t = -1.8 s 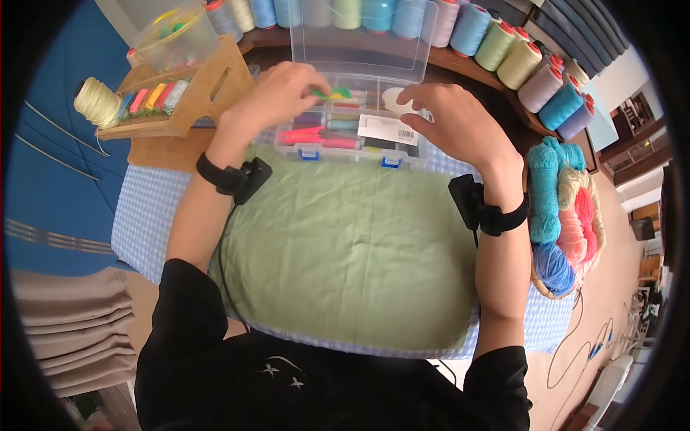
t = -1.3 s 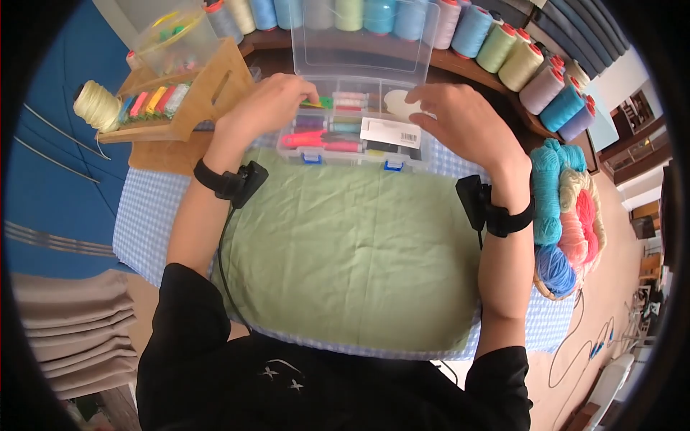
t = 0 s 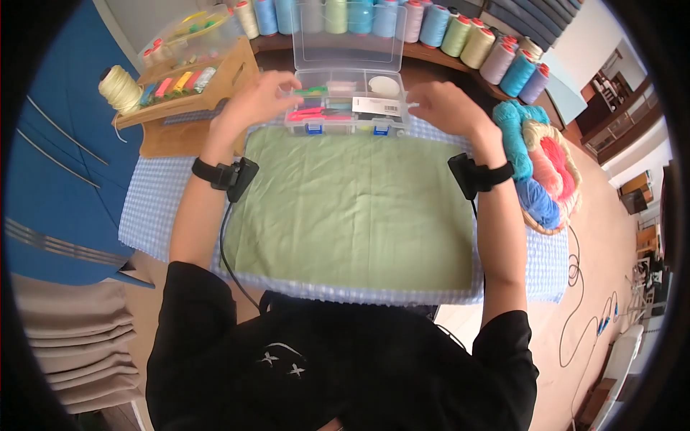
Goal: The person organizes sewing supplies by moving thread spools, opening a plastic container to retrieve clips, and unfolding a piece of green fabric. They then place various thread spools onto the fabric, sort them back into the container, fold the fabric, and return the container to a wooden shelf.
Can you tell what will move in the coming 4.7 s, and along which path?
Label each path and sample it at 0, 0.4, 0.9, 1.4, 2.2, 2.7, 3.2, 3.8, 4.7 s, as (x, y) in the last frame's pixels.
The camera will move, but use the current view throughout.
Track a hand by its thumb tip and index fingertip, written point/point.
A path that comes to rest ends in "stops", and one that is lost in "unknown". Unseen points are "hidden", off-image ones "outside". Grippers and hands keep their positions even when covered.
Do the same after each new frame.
light green fabric: (350, 210) (350, 210) (350, 210) (351, 203) (348, 228) (313, 150) (307, 37) (360, 114) (363, 105)
left hand: (299, 101)/(296, 90) (309, 108)/(304, 95) (280, 146)/(284, 127) (275, 166)/(283, 135) (338, 155)/(352, 103) (267, 31)/(299, 34) outside (258, 3)/(268, 4) (260, 10)/outside
right hand: (409, 111)/(409, 104) (400, 118)/(403, 110) (422, 149)/(423, 135) (438, 161)/(443, 143) (428, 142)/(432, 140) (444, 96)/(395, 108) (398, 57)/(418, 37) (502, 39)/(500, 28) (481, 65)/(482, 50)

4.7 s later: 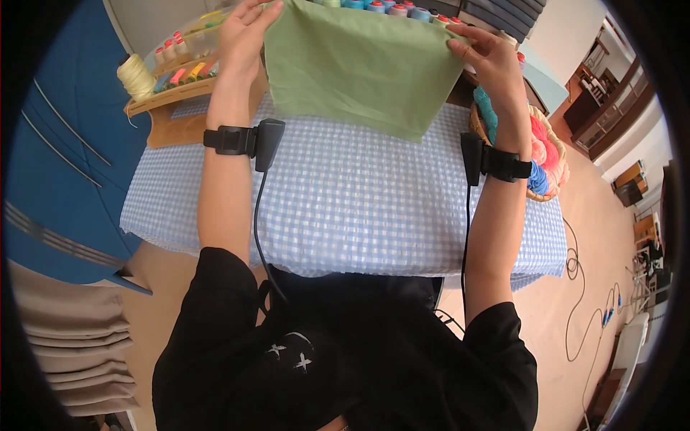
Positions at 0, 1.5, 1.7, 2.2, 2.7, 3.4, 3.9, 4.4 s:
light green fabric: (358, 67) (369, 62) (373, 69) (382, 72) (377, 70) (361, 116) (349, 157) (347, 155)
left hand: (274, 5)/outside (265, 8)/outside (272, 8)/outside (278, 9)/outside (284, 17)/outside (290, 66)/(290, 52) (279, 205)/(286, 183) (279, 146)/(276, 140)
right hand: (451, 39)/(452, 31) (470, 20)/(462, 33) (479, 20)/(463, 28) (487, 22)/(463, 27) (483, 22)/(461, 29) (440, 64)/(440, 74) (415, 216)/(418, 198) (430, 167)/(433, 161)

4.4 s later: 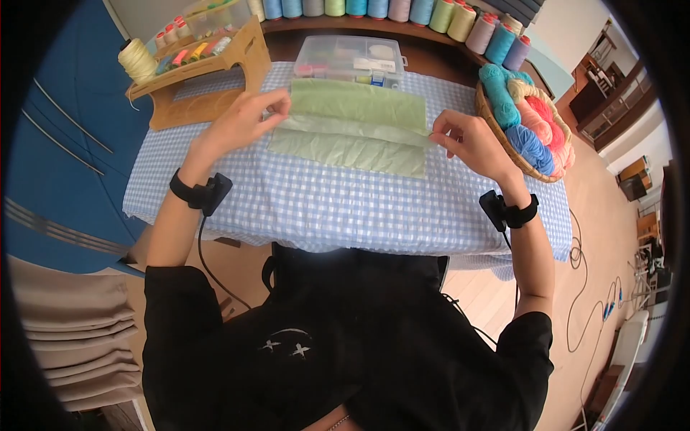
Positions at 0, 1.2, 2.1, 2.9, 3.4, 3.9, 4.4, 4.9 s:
left hand: (283, 119)/(280, 113) (273, 167)/(279, 148) (275, 160)/(276, 145) (263, 124)/(266, 119) (268, 149)/(276, 140) (266, 139)/(269, 136) (264, 149)/(270, 141) (274, 156)/(274, 146)
right hand: (436, 141)/(439, 135) (428, 131)/(427, 135) (427, 172)/(425, 165) (434, 148)/(433, 144) (426, 174)/(425, 167) stops

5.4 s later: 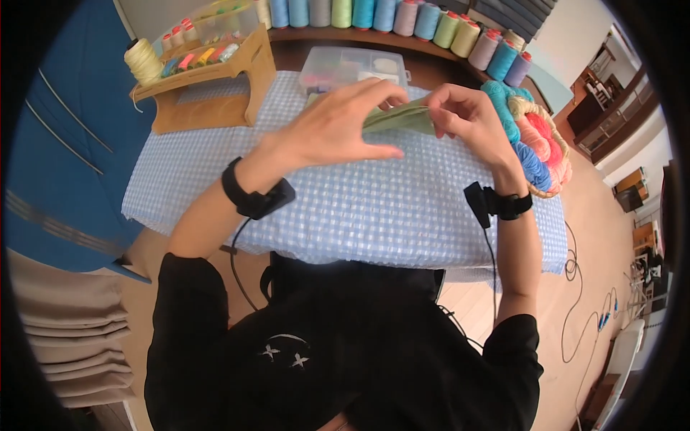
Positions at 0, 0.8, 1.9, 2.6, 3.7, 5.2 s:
light green fabric: (394, 119) (403, 122) (403, 125) (406, 123) (407, 101) (407, 103)
left hand: (392, 146)/(400, 104) (422, 96)/(424, 87) (427, 97)/(432, 81) (424, 104)/(424, 87) (347, 85)/(349, 74) (336, 79)/(327, 78)
right hand: (431, 115)/(430, 118) (431, 99)/(437, 99) (435, 102)/(434, 100) (446, 91)/(441, 94) (495, 83)/(485, 81) (495, 84)/(485, 83)

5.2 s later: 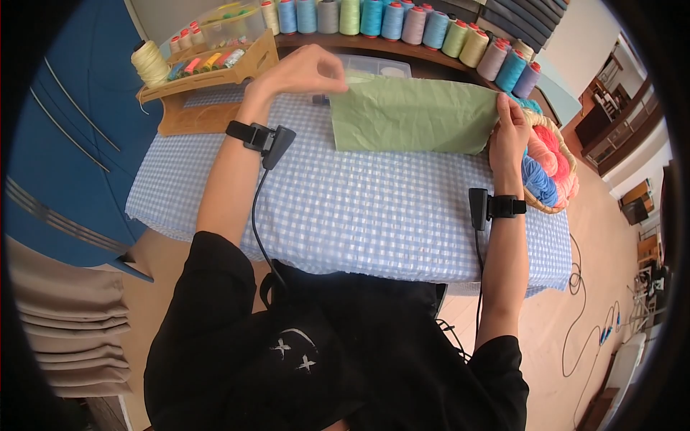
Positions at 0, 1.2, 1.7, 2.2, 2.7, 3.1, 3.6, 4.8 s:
light green fabric: (413, 114) (417, 104) (410, 77) (394, 67) (394, 73) stops
left hand: (341, 88)/(331, 86) (346, 57)/(344, 55) (318, 13)/(321, 10) (311, 26)/(312, 22) (307, 27)/(307, 22) stops
right hand: (503, 96)/(493, 95) (517, 96)/(508, 95) (524, 46)/(517, 47) (496, 45)/(491, 47) (494, 47)/(490, 48) (492, 48)/(491, 49) (488, 48)/(488, 47) (492, 44)/(485, 50)

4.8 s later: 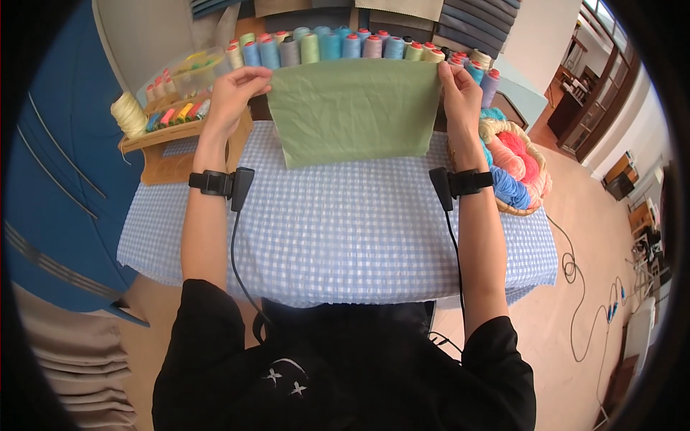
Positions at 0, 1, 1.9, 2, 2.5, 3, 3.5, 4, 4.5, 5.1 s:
light green fabric: (356, 111) (347, 119) (341, 105) (341, 106) (339, 115) (344, 111) (344, 127) (345, 139) (341, 103) (338, 94)
left hand: (264, 77)/(269, 73) (274, 82)/(268, 75) (258, 74)/(258, 63) (257, 73)/(258, 61) (259, 78)/(264, 64) (270, 86)/(271, 78) (269, 83)/(271, 76) (276, 93)/(276, 89) (261, 70)/(264, 65) (235, 44)/(239, 37)
right hand: (442, 63)/(436, 70) (428, 70)/(427, 76) (434, 59)/(430, 65) (438, 56)/(431, 62) (434, 63)/(426, 69) (423, 74)/(425, 78) (428, 66)/(430, 80) (421, 79)/(421, 84) (433, 63)/(430, 66) (459, 47)/(445, 51)

